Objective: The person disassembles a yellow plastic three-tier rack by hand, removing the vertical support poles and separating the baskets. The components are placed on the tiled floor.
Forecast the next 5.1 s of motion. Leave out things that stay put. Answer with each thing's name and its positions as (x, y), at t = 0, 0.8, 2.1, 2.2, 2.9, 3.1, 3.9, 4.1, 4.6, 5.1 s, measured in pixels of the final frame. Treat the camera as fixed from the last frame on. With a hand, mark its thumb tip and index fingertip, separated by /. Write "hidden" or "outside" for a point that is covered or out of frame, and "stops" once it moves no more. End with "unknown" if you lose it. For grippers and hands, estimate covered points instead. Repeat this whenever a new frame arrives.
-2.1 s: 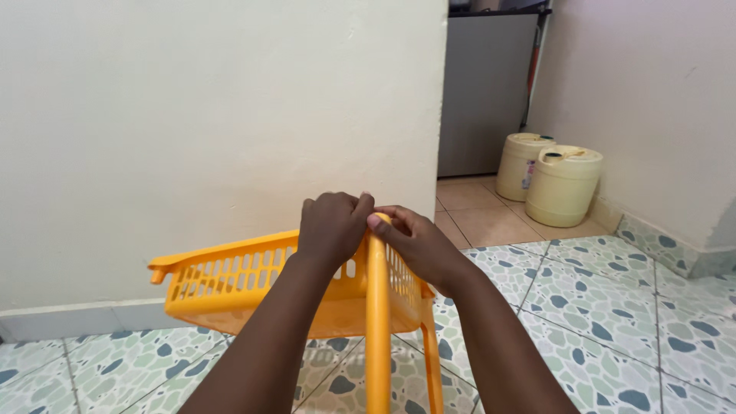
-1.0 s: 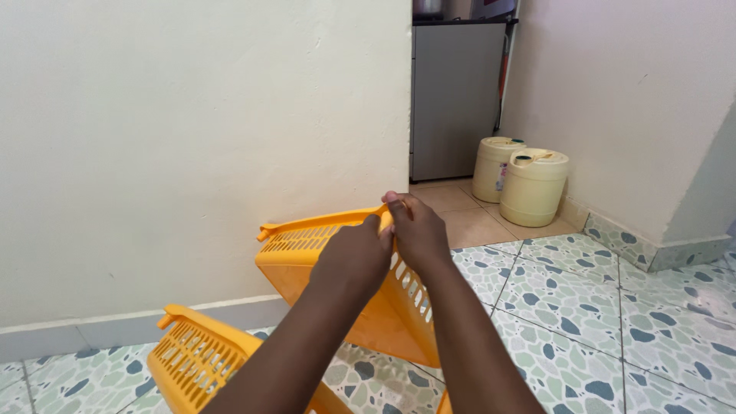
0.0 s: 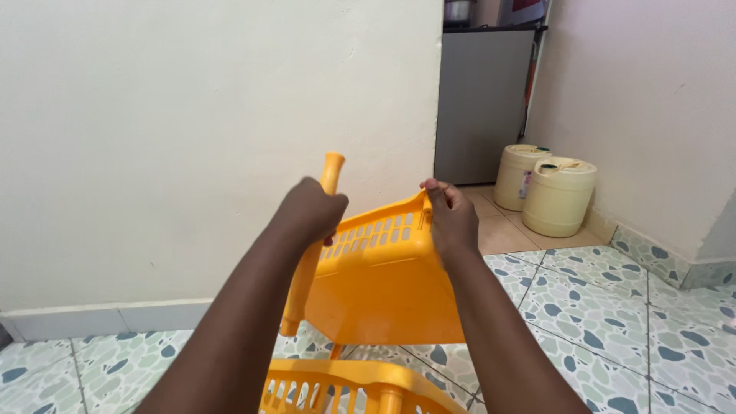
yellow plastic basket: (379, 282) (266, 315) (358, 285) (355, 286) (329, 299) (329, 299) (329, 299) (329, 299) (350, 294) (327, 338)
yellow plastic basket: (357, 391) (348, 409) (358, 381) (355, 384) (334, 395) (334, 395) (334, 395) (334, 395) (344, 392) outside
yellow plastic support pole: (311, 247) (351, 258) (319, 269) (298, 262) outside outside outside hidden hidden hidden
yellow plastic support pole: hidden (400, 338) hidden hidden hidden hidden hidden hidden hidden (449, 348)
left hand: (341, 197)/(324, 197) (374, 291)/(356, 271) (345, 225)/(329, 240) (318, 218)/(299, 238) (161, 351)/(146, 386) (133, 381)/outside (188, 284)/(194, 320) (252, 263)/(240, 277) (280, 305)/(260, 289) (253, 305)/(233, 289)
right hand: (428, 182)/(422, 193) (405, 234)/(410, 252) (457, 287)/(465, 273) (447, 282)/(462, 270) outside/(124, 400) outside (186, 346)/(180, 343) (333, 239)/(330, 234) (454, 307)/(443, 302) (428, 302)/(445, 322)

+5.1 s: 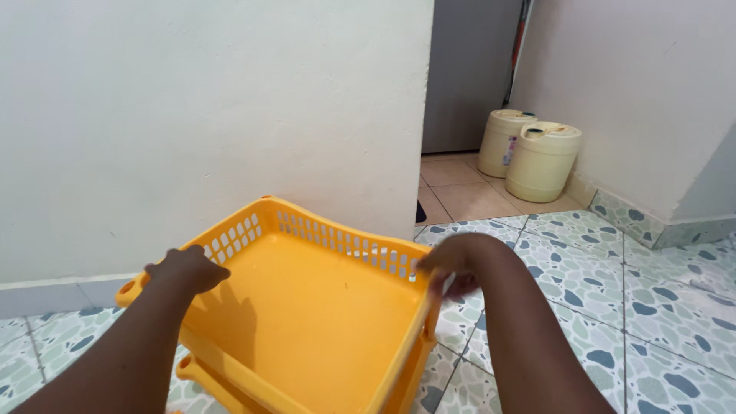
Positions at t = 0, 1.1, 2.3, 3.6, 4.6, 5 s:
yellow plastic basket: (305, 305) (241, 305) (127, 222) (148, 237) (136, 216) (256, 187)
yellow plastic basket: (247, 394) (324, 382) (252, 340) (299, 335) (282, 336) (324, 338)
yellow plastic support pole: (432, 313) (392, 322) (307, 221) (312, 218) (396, 188) (434, 230)
yellow plastic support pole: hidden hidden hidden hidden (339, 247) (423, 276)
left hand: (226, 273)/(203, 258) (360, 289)/(354, 280) (295, 136)/(254, 179) (297, 135)/(264, 175) (315, 105)/(273, 149) (416, 155)/(356, 169)
right hand: (412, 267)/(429, 287) (358, 244)/(377, 248) (274, 201)/(306, 223) (281, 198)/(302, 219) (375, 143)/(377, 170) (423, 170)/(408, 212)

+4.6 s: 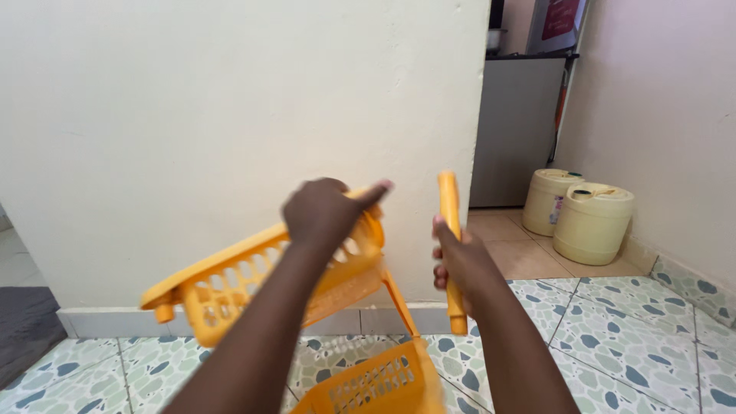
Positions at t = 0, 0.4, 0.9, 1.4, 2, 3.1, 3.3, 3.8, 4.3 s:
yellow plastic basket: (265, 276) (355, 261) (373, 275) (400, 307) (337, 317) stops
yellow plastic basket: (374, 385) (412, 391) (355, 411) outside outside stops
yellow plastic support pole: (453, 253) (487, 291) (475, 326) (460, 339) (387, 372) (306, 280) (226, 315) outside outside
yellow plastic support pole: (399, 302) (478, 338) (457, 378) (526, 349) (463, 372) stops
left hand: (392, 188)/(353, 218) (479, 236)/(423, 240) (506, 297)/(453, 275) (413, 216)/(393, 252) (390, 365)/(398, 322) (319, 259)/(318, 272) (248, 284)/(244, 302) (111, 376)/(96, 390) (211, 303)/(195, 311)
right hand: (437, 216)/(436, 236) (477, 236)/(461, 272) (479, 283)/(456, 308) (448, 299)/(448, 301) (346, 353)/(332, 350) (293, 307)/(309, 274) (206, 352)/(231, 307) outside outside

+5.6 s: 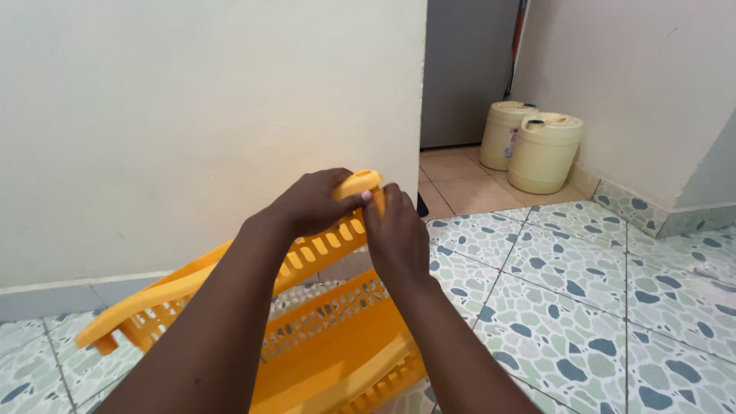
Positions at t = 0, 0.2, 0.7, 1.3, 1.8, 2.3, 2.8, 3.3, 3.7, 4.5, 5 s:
yellow plastic basket: (236, 287) (212, 293) (206, 297) (222, 291) (240, 274) (227, 290) (245, 283) (245, 284) (240, 282) (199, 257) (246, 254)
yellow plastic basket: (333, 356) (328, 356) (329, 346) (356, 339) (364, 340) (350, 348) (349, 360) (355, 352) (351, 354) (338, 351) (322, 367)
yellow plastic support pole: (388, 241) (388, 241) (388, 238) (388, 235) (398, 235) (378, 230) (390, 250) (402, 269) (397, 275) (363, 222) (383, 249)
left hand: (376, 194)/(353, 189) (365, 175)/(335, 200) (364, 172)/(333, 208) (388, 182)/(352, 209) (387, 180)/(356, 205) (367, 167)/(342, 202) (377, 164)/(359, 205) (357, 157)/(352, 200) (360, 156)/(354, 201) (307, 133)/(307, 166) (302, 129)/(312, 167)
right hand: (364, 194)/(379, 196) (340, 183)/(359, 188) (334, 193)/(354, 193) (360, 210)/(381, 225) (366, 204)/(373, 214) (350, 201)/(361, 200) (362, 198)/(382, 200) (373, 179)/(368, 207) (366, 177)/(374, 215) (323, 200)/(347, 234) (337, 204)/(351, 232)

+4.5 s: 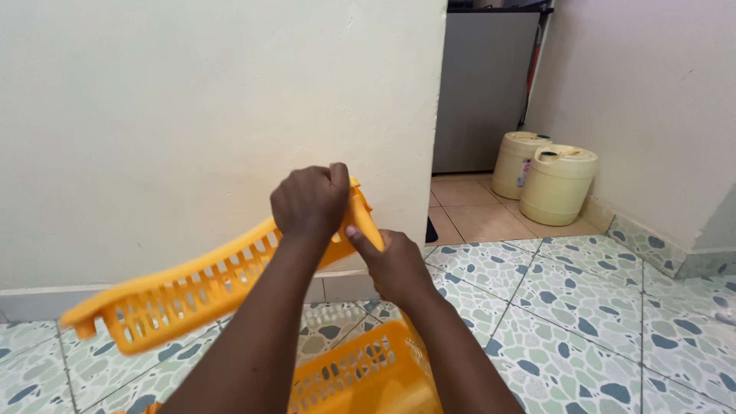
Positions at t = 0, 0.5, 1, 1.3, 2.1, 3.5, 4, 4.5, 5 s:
yellow plastic basket: (224, 276) (268, 275) (277, 262) (265, 255) (213, 314) (261, 288) (291, 269) (285, 269) (193, 265)
yellow plastic basket: (357, 377) (323, 412) stops
yellow plastic support pole: (382, 251) (401, 278) (368, 285) (347, 295) (349, 223) (342, 325) (357, 316) (312, 336) outside
left hand: (332, 164)/(329, 194) (328, 160)/(334, 195) (317, 156)/(320, 187) (318, 154)/(317, 187) (352, 176)/(325, 216) (330, 200)/(318, 224) (308, 160)/(292, 195) (296, 161)/(294, 181) (218, 223)/(210, 213)
right hand: (344, 227)/(364, 261) (358, 232)/(370, 259) (333, 245)/(345, 260) (319, 244)/(332, 263) (340, 214)/(359, 230) (327, 241)/(328, 281) (337, 244)/(344, 265) (320, 312)/(316, 320) outside

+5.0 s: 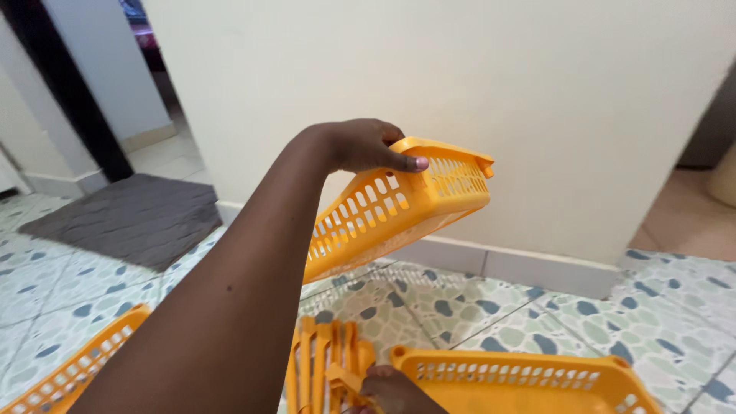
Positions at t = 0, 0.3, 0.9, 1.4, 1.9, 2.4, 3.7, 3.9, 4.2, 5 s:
yellow plastic basket: (385, 207) (363, 220) (374, 247) (411, 259) (467, 272) (532, 358) (547, 411) outside outside outside
yellow plastic basket: (517, 389) (517, 389) (517, 389) (517, 389) (517, 389) (517, 389) (517, 389) (517, 389) (517, 389) outside
yellow plastic support pole: (351, 389) (359, 378) (366, 391) hidden hidden hidden hidden hidden hidden hidden
left hand: (424, 169)/(403, 159) (395, 201)/(375, 179) (404, 226)/(383, 204) (531, 281)/(502, 244) (627, 399)/(617, 345) (451, 265)/(427, 238) (463, 303)/(436, 286) (508, 334)/(483, 303) (548, 371)/(525, 321) (555, 345)/(551, 336)
right hand: (360, 377)/(363, 379) (360, 380)/(372, 379) (424, 298)/(413, 301) (601, 211)/(548, 270) (618, 312)/(580, 317) outside/(705, 356) outside outside outside outside

